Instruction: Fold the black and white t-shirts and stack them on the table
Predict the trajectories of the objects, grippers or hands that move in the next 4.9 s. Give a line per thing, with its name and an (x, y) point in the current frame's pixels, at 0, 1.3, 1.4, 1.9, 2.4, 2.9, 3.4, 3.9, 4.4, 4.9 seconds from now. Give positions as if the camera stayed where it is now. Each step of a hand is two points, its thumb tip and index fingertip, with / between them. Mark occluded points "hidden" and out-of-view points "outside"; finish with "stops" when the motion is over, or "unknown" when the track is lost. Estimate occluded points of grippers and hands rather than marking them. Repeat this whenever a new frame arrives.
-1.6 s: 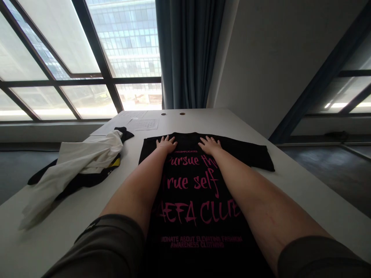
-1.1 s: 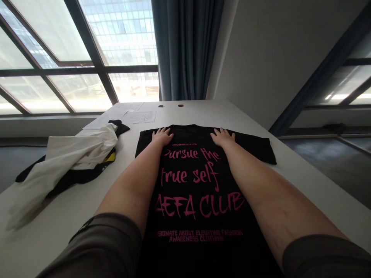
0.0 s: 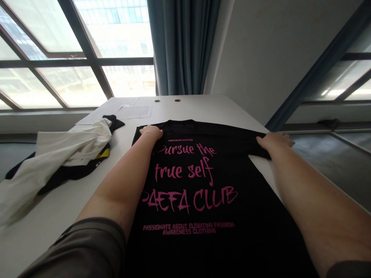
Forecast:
left hand: (163, 130)/(154, 130) (159, 146)/(152, 148) (157, 150)/(152, 149) (158, 141)/(156, 142) (151, 134)/(149, 131) (148, 132)/(144, 127) (170, 138)/(161, 131) (170, 138)/(160, 131) unknown
right hand: (255, 136)/(268, 137) (252, 130)/(256, 133) (251, 131)/(255, 134) (248, 132)/(252, 135) (244, 135)/(248, 136) (242, 137)/(245, 138) (245, 122)/(246, 126) (194, 136)/(197, 137) (211, 132)/(215, 127) (203, 129)/(207, 123)

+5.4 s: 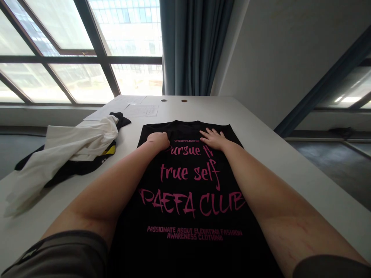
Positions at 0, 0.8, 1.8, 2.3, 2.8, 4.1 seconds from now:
black t-shirt with pink lettering: (193, 186) (193, 186) (193, 186) (193, 185) (192, 187) (185, 199)
left hand: (169, 141)/(165, 138) (164, 131)/(161, 126) (161, 133)/(157, 130) (137, 198)/(140, 177) (124, 213)/(127, 190) outside
right hand: (200, 138)/(200, 131) (203, 136)/(202, 130) (204, 136)/(206, 129) (205, 136)/(206, 129) (209, 135)/(209, 131) (147, 132)/(145, 132)

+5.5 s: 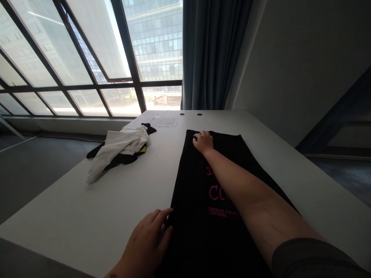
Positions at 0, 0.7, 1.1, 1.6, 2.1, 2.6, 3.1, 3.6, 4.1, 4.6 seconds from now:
black t-shirt with pink lettering: (219, 193) (209, 181) (200, 182) (202, 184) (202, 185) (202, 186) (189, 188) (186, 185) (185, 188) (186, 193)
left hand: (168, 225)/(175, 212) (149, 224)/(157, 220) (140, 223)/(148, 216) (223, 270)/(222, 255) outside outside (195, 277)/outside outside (137, 257)/(170, 254) (134, 235)/(155, 228)
right hand: (194, 139)/(194, 137) (181, 138)/(179, 132) (181, 136)/(182, 130) (235, 149)/(231, 144) (230, 147)/(227, 144) (231, 146)/(228, 143) (203, 136)/(201, 134) (193, 144)/(193, 140) (199, 208)/(185, 201) outside/(203, 260)

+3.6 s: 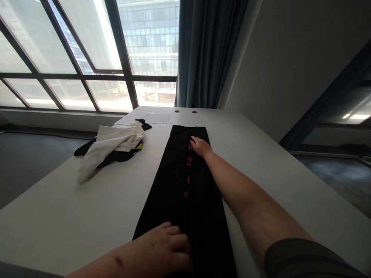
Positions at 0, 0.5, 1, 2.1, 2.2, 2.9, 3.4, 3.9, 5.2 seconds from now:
black t-shirt with pink lettering: (187, 182) (188, 185) (189, 190) (188, 191) (188, 194) (191, 174) stops
left hand: outside/(191, 274) (142, 258)/(177, 251) (136, 236)/(159, 227) (128, 253)/(157, 246) (129, 259)/(159, 247) (165, 183)/(164, 175) (161, 190)/(166, 171) (159, 201)/(166, 180) (173, 198)/(180, 181)
right hand: (191, 142)/(190, 137) (201, 203)/(188, 198) outside/(209, 254) outside/(209, 259) outside/(216, 267) (216, 187)/(219, 187) (221, 198)/(215, 181) (224, 215)/(218, 205) (207, 209)/(198, 187)

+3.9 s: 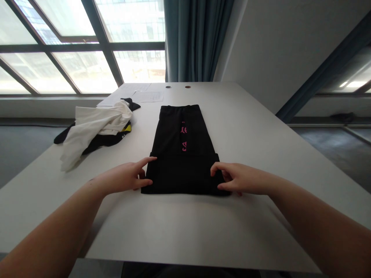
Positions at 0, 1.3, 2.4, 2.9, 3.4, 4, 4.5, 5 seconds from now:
black t-shirt with pink lettering: (184, 151) (184, 152) (185, 164) (187, 170) (186, 174) stops
left hand: (151, 181)/(158, 160) (167, 176)/(173, 159) (146, 213)/(153, 220) (159, 172)/(157, 174) (166, 123)/(166, 118) (160, 110)/(160, 107) (150, 149)/(159, 145) (178, 133)/(179, 126)
right hand: (217, 187)/(212, 179) (200, 183)/(192, 163) (235, 220)/(226, 223) (211, 166)/(211, 168) (199, 121)/(199, 118) (205, 109)/(203, 106) (216, 145)/(206, 142) (192, 137)/(190, 128)

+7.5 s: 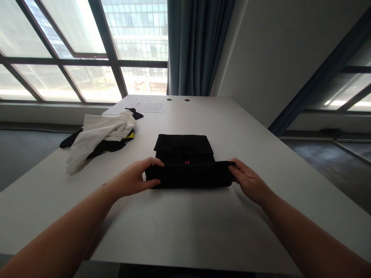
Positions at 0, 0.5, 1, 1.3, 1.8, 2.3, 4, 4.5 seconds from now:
black t-shirt with pink lettering: (187, 162) (188, 187) (187, 165) (186, 166) (185, 164) (185, 166) (193, 153) hidden
left hand: (158, 181)/(161, 167) (151, 214)/(153, 203) (159, 142)/(160, 140) (160, 145)/(159, 146) (161, 143)/(162, 141) (179, 164)/(180, 152) (156, 144)/(157, 145) (159, 149)/(159, 146)
right hand: (228, 166)/(225, 171) (241, 188)/(234, 193) (215, 145)/(216, 152) (209, 148)/(210, 152) (211, 148)/(208, 144) (189, 168)/(192, 152) (209, 140)/(205, 133) unknown

